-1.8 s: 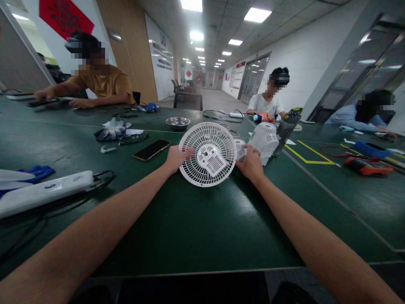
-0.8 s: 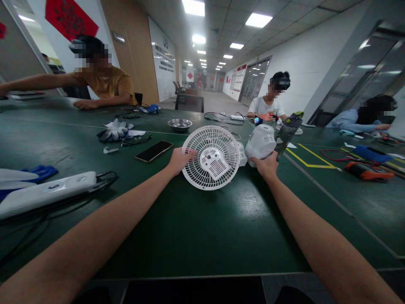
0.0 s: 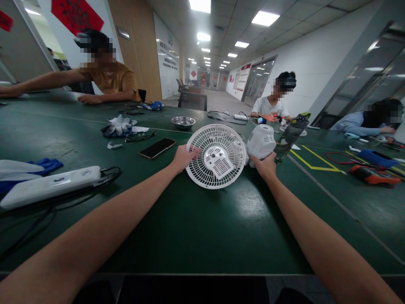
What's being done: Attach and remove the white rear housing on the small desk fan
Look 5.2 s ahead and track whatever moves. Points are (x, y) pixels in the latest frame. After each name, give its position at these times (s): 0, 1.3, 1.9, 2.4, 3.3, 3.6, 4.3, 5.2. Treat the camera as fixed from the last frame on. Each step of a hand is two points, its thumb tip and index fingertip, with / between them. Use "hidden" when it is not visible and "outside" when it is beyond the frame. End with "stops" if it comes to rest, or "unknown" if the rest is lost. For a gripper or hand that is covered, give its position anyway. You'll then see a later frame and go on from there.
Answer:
white plastic fan base: (261, 144) (264, 129) (256, 125) (246, 132) (264, 141) (265, 141) (265, 142) (257, 136)
right hand: (251, 156)/(266, 153) (252, 145)/(266, 143) (243, 144)/(256, 143) (234, 150)/(246, 148) (258, 150)/(278, 142) (260, 148)/(280, 138) (262, 145)/(282, 137) (249, 149)/(273, 132)

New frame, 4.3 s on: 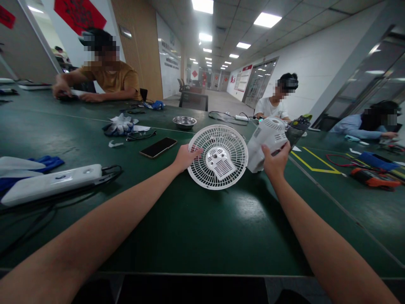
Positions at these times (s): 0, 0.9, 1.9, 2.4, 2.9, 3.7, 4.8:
white plastic fan base: (266, 143) (258, 137) (265, 145) stops
right hand: (263, 146)/(283, 138) (251, 149)/(275, 133) unknown

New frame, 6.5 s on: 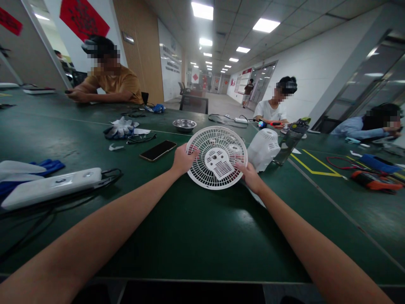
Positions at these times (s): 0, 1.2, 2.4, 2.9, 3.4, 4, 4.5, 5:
white round fan grille with motor: (217, 158) (208, 166) (206, 177) (207, 179) (208, 182) stops
white vented rear motor housing: hidden (235, 151) (239, 153) (228, 148) (217, 159) (220, 159) stops
right hand: (236, 163)/(231, 157) (223, 182)/(221, 161) (242, 157)/(247, 151) (239, 158)/(239, 148) (226, 173)/(228, 152) (230, 169)/(232, 149) (226, 170)/(231, 149) (227, 170)/(231, 149)

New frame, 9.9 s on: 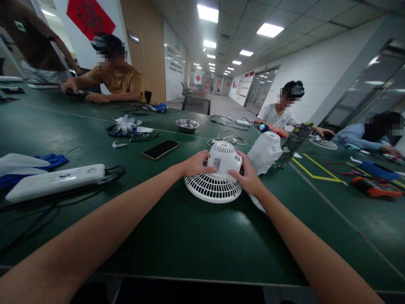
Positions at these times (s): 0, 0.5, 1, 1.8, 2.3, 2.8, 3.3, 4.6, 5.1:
left hand: (216, 170)/(219, 158) (216, 171)/(219, 158) (217, 170)/(219, 158) (216, 170)/(219, 158) (215, 170)/(217, 160) (216, 170)/(217, 159) (221, 173)/(221, 159) (222, 176)/(224, 142) (221, 181)/(225, 143)
right hand: (229, 171)/(235, 151) (229, 170)/(235, 151) (229, 171)/(235, 150) (229, 171)/(235, 151) (228, 171)/(234, 151) (228, 171)/(234, 151) (230, 174)/(236, 153) (229, 179)/(236, 149) (230, 180)/(235, 150)

